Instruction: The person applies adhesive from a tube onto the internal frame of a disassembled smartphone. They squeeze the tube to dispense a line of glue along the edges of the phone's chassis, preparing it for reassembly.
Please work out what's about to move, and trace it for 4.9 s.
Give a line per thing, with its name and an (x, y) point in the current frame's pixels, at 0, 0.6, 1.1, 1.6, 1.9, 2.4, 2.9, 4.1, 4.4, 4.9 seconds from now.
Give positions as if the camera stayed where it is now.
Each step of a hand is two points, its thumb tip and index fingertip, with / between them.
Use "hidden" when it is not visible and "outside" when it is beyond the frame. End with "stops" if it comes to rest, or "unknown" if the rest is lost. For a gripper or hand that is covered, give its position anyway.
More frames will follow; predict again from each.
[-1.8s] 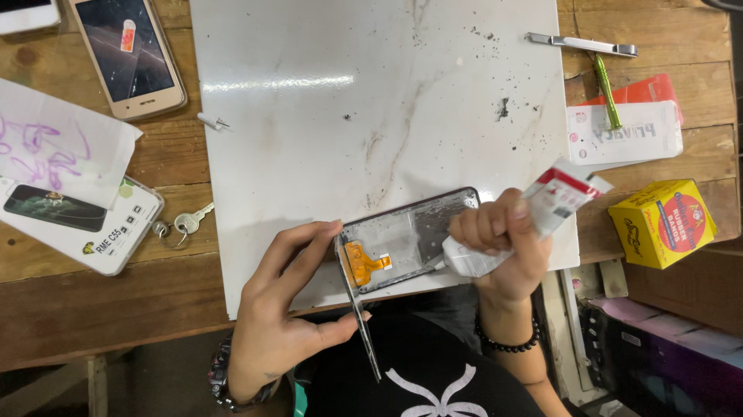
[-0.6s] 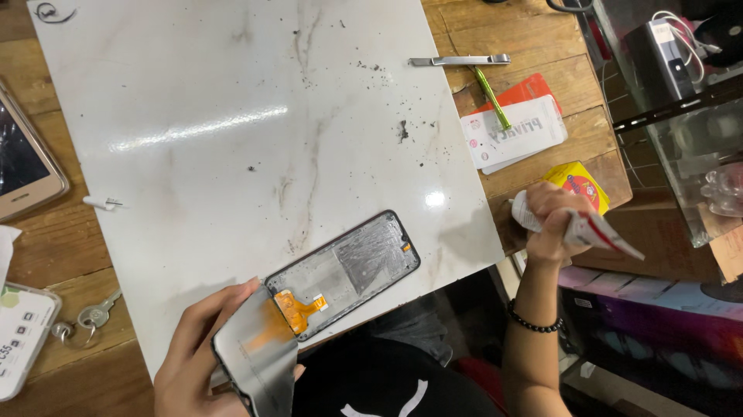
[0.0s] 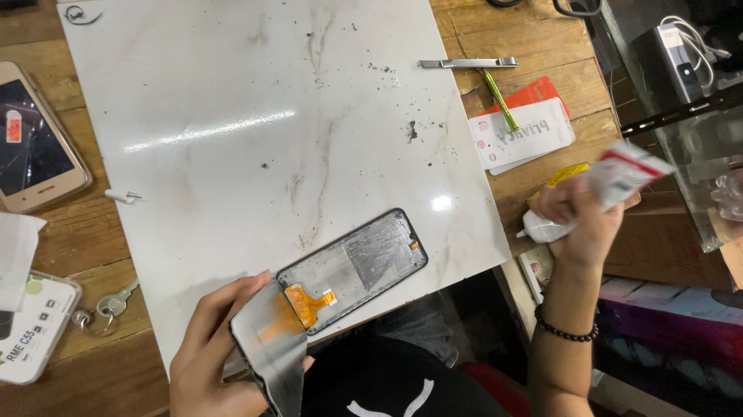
white and red adhesive tube: (592, 195) (448, 247) (411, 253) (410, 255) (409, 255) (410, 258) (412, 256) (424, 252) (428, 249) (434, 247)
phone screen panel: (273, 347) (295, 348) stops
right hand: (577, 181)/(570, 201) (449, 233)/(434, 256) (401, 244)/(394, 266) (396, 247)/(389, 269) (394, 248)/(391, 271) (396, 249)/(394, 274) (399, 247)/(396, 272) (409, 243)/(407, 267) (414, 240)/(413, 266) (420, 238)/(418, 262)

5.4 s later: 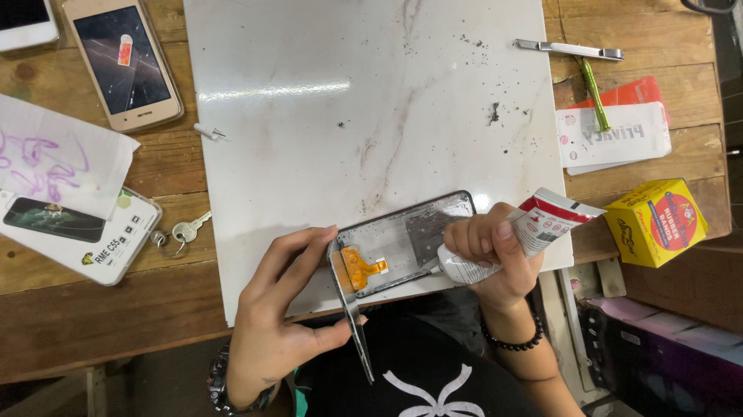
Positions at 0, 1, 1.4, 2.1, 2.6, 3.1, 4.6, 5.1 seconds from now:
white and red adhesive tube: (517, 238) (529, 236) (535, 233) (546, 230) (558, 226) (571, 223) (587, 211) (625, 221)

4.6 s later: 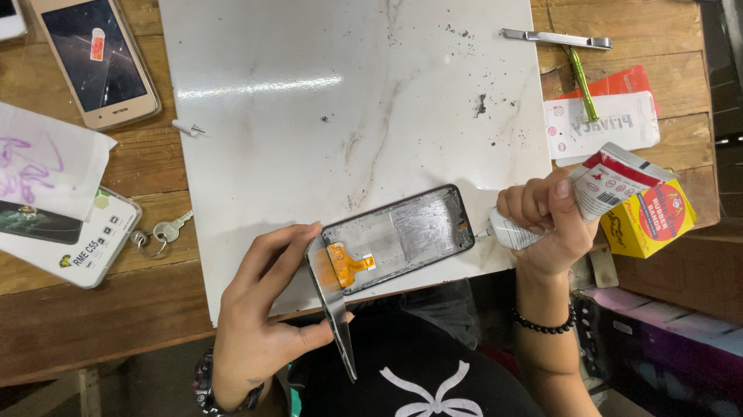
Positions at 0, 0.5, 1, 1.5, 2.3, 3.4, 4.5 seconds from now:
white and red adhesive tube: (574, 202) (612, 211) (647, 201) (586, 245) (677, 226) (598, 207) (409, 223)
phone screen panel: (331, 306) (321, 306) (319, 301) (312, 310) (302, 315) (319, 313) (323, 314)
left hand: (348, 323)/(315, 226) (349, 324)/(311, 227) (345, 322)/(308, 225) (341, 329)/(303, 232) (336, 322)/(305, 235) (340, 331)/(304, 233) (332, 327)/(300, 234)
right hand: (565, 183)/(549, 215) (592, 193)/(580, 223) (625, 178)/(668, 179) (561, 204)/(572, 194) (735, 224)/(712, 184) (721, 213)/(616, 222) (502, 221)/(406, 233)

